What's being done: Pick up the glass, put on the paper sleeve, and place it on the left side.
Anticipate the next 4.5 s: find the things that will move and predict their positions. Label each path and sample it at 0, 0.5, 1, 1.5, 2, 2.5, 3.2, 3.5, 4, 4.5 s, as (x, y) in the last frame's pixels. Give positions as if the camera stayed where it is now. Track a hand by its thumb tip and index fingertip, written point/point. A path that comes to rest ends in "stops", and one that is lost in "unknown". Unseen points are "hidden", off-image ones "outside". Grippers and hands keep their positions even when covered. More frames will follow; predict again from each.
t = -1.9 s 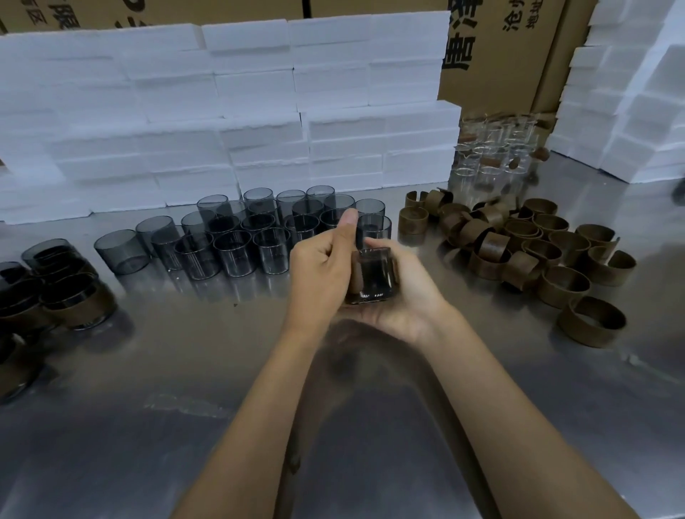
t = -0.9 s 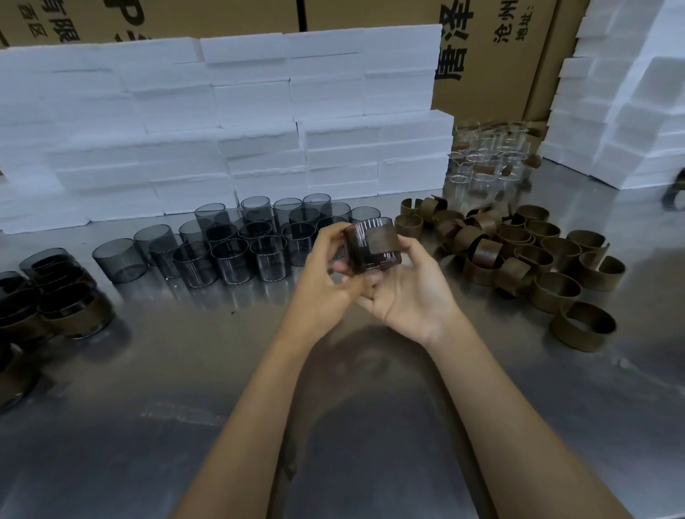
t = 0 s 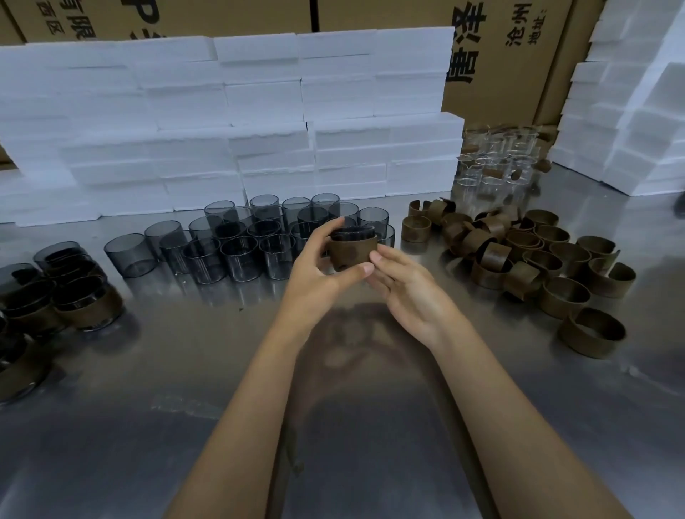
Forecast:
smoky glass with brown sleeve: (352, 247) (181, 267) (128, 290) (95, 311) stops
smoky ribbed glass: (131, 256) (131, 256) (131, 256) (131, 256) (128, 251) (138, 208) (380, 258) (371, 258) (366, 249) (363, 255)
left hand: (369, 266)/(347, 218) (216, 270)/(153, 246) (187, 284)/(145, 248) (185, 278)/(154, 255) (151, 267)/(131, 250) (164, 216)/(149, 209) (367, 235)/(377, 245) (349, 245)/(356, 238) (362, 240)/(347, 239) (362, 236)/(376, 254)
right hand: (371, 259)/(363, 251) (367, 259)/(359, 258) (368, 260)/(360, 260) (372, 261)/(361, 262) (371, 256)/(358, 260) (371, 257)/(358, 261) (388, 227)/(352, 248) (386, 228)/(360, 247) (386, 233)/(371, 239) (381, 231)/(353, 243)

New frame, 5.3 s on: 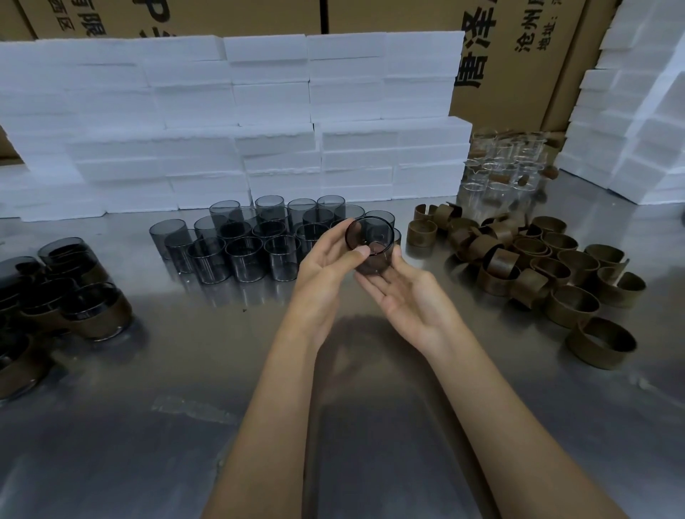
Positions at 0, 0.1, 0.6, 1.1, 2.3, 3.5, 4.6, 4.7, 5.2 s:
smoky ribbed glass: (370, 245) (369, 246) (353, 260) (372, 251) (377, 260) (364, 258) (380, 270) (383, 269) (374, 268)
brown paper sleeve: (502, 262) (502, 262) (502, 262) (502, 262) (503, 261) (392, 249) (396, 270) (397, 269) (375, 270)
left hand: (370, 254)/(359, 222) (373, 258)/(358, 225) (343, 234)/(338, 242) (360, 256)/(358, 227) (374, 245)/(363, 233) (379, 241)/(364, 233) (396, 279)/(387, 249) (400, 284)/(392, 252) (350, 234)/(374, 268)
right hand: (388, 250)/(366, 245) (388, 251)/(365, 244) (372, 265)/(354, 251) (391, 256)/(372, 252) (448, 248)/(442, 244) (401, 247)/(387, 245) (417, 223)/(377, 251) (419, 226)/(380, 258) (402, 233)/(378, 256)

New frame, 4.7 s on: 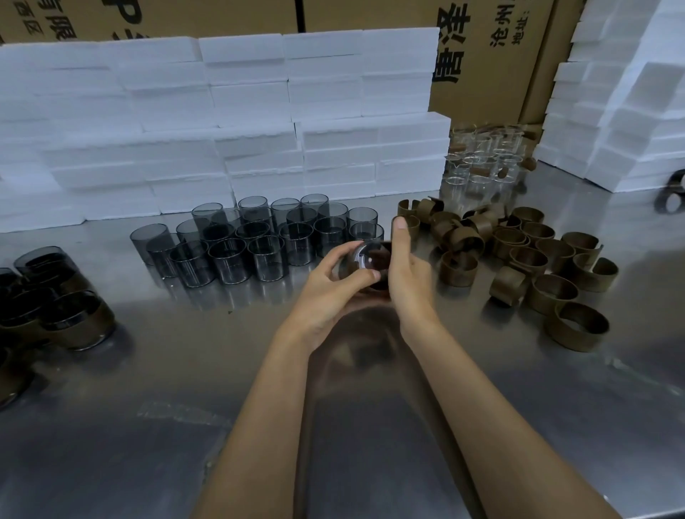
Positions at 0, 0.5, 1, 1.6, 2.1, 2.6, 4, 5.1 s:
smoky ribbed glass: (364, 264) (356, 264) (371, 290) (371, 295) (367, 298) (365, 301) (379, 261) (357, 242)
brown paper sleeve: (379, 264) (357, 266) (372, 293) (371, 297) (367, 291) (365, 292) (385, 262) (357, 242)
left hand: (382, 279)/(374, 248) (331, 231)/(357, 265) (357, 254)/(368, 269) (358, 249)/(368, 261) (346, 228)/(342, 278) (341, 227)/(339, 281) (388, 286)/(377, 238) (346, 262)/(338, 230)
right hand: (398, 221)/(363, 254) (383, 229)/(361, 252) (374, 253)/(365, 268) (363, 251)/(362, 262) (368, 234)/(382, 270) (360, 240)/(384, 272) (412, 238)/(372, 251) (363, 254)/(364, 244)

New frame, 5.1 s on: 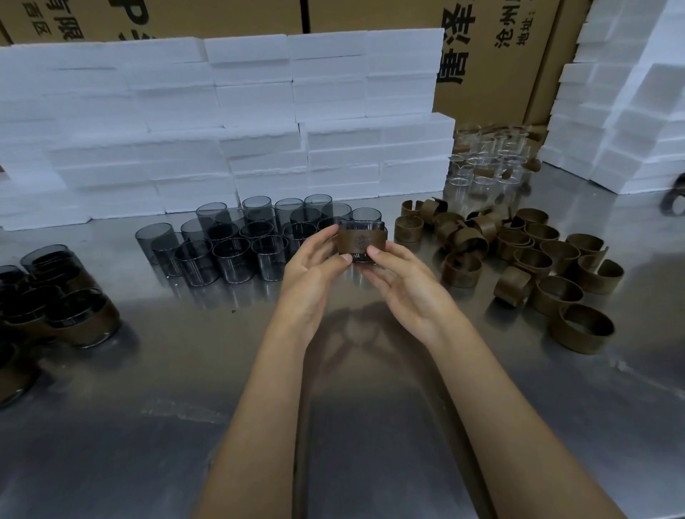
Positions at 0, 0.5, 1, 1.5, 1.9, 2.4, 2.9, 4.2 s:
smoky ribbed glass: (361, 242) (332, 265) (223, 282) (129, 297) (115, 305) stops
brown paper sleeve: (361, 242) (332, 275) (234, 293) (134, 312) (120, 314) stops
smoky ribbed glass: (198, 263) (198, 263) (198, 263) (198, 263) (192, 261) (194, 245) (384, 250) (356, 249)
left hand: (350, 262)/(342, 230) (358, 265)/(329, 239) (240, 284)/(205, 262) (160, 295)/(127, 276) (208, 270)/(188, 247) (215, 241)/(187, 239) (385, 245)/(367, 245) (351, 237)/(358, 243)
right hand: (366, 254)/(367, 244) (341, 285)/(355, 261) (357, 283)/(363, 273) (359, 283)/(362, 273) (359, 283)/(361, 274) (357, 273)/(358, 271) (393, 216)/(351, 240) (381, 230)/(345, 243)

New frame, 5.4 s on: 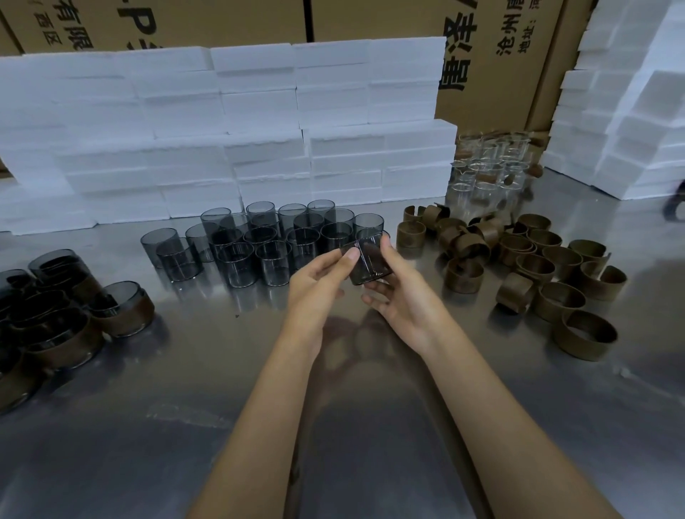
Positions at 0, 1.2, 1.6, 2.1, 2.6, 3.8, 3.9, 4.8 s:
smoky ribbed glass: (368, 261) (354, 271) (375, 260) (361, 254) (360, 264) (336, 272) (333, 267) (361, 274)
brown paper sleeve: (463, 276) (463, 276) (463, 276) (463, 276) (463, 276) (378, 250) (358, 255) (369, 266)
left hand: (355, 251)/(353, 248) (346, 246)/(345, 253) (359, 266)/(364, 234) (345, 246)/(346, 214) (349, 245)/(370, 249) (332, 242)/(339, 250) (332, 238)/(343, 248) (377, 266)/(362, 257)
right hand: (380, 239)/(357, 253) (371, 253)/(348, 267) (391, 249)/(366, 257) (380, 237)/(363, 251) (359, 247)/(357, 246) (362, 261)/(387, 235) (340, 274)/(365, 232) (381, 234)/(350, 260)

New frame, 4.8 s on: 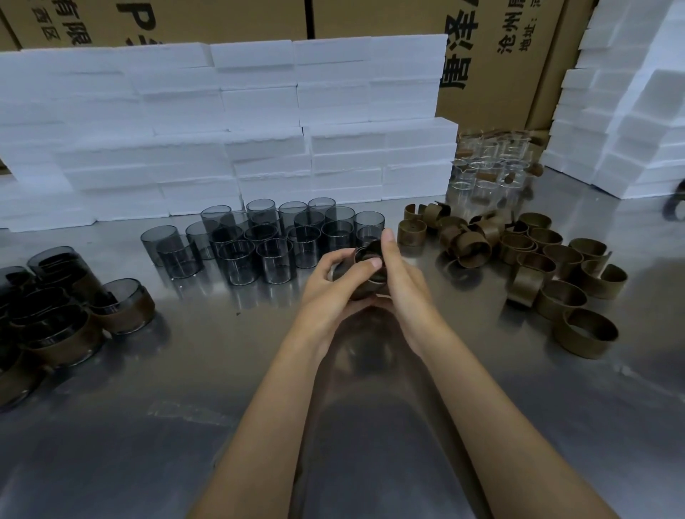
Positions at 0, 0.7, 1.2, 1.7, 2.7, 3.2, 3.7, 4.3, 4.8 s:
smoky ribbed glass: (363, 272) (368, 266) (378, 287) (374, 301) (374, 305) (365, 287) (392, 275) (359, 247) (325, 271)
brown paper sleeve: (371, 263) (377, 263) (378, 290) (375, 305) (376, 300) (363, 289) (394, 276) (359, 249) (325, 274)
left hand: (378, 264)/(363, 255) (371, 253)/(358, 253) (366, 251)/(372, 270) (367, 259)/(376, 271) (350, 242)/(350, 286) (330, 221)/(354, 279) (362, 253)/(368, 241) (346, 256)/(341, 243) (355, 269)/(329, 256)
right hand: (383, 231)/(351, 258) (386, 236)/(364, 259) (394, 243)/(364, 263) (373, 260)/(363, 272) (370, 239)/(387, 283) (364, 256)/(332, 273) (390, 257)/(359, 266) (379, 256)/(379, 234) (364, 276)/(352, 260)

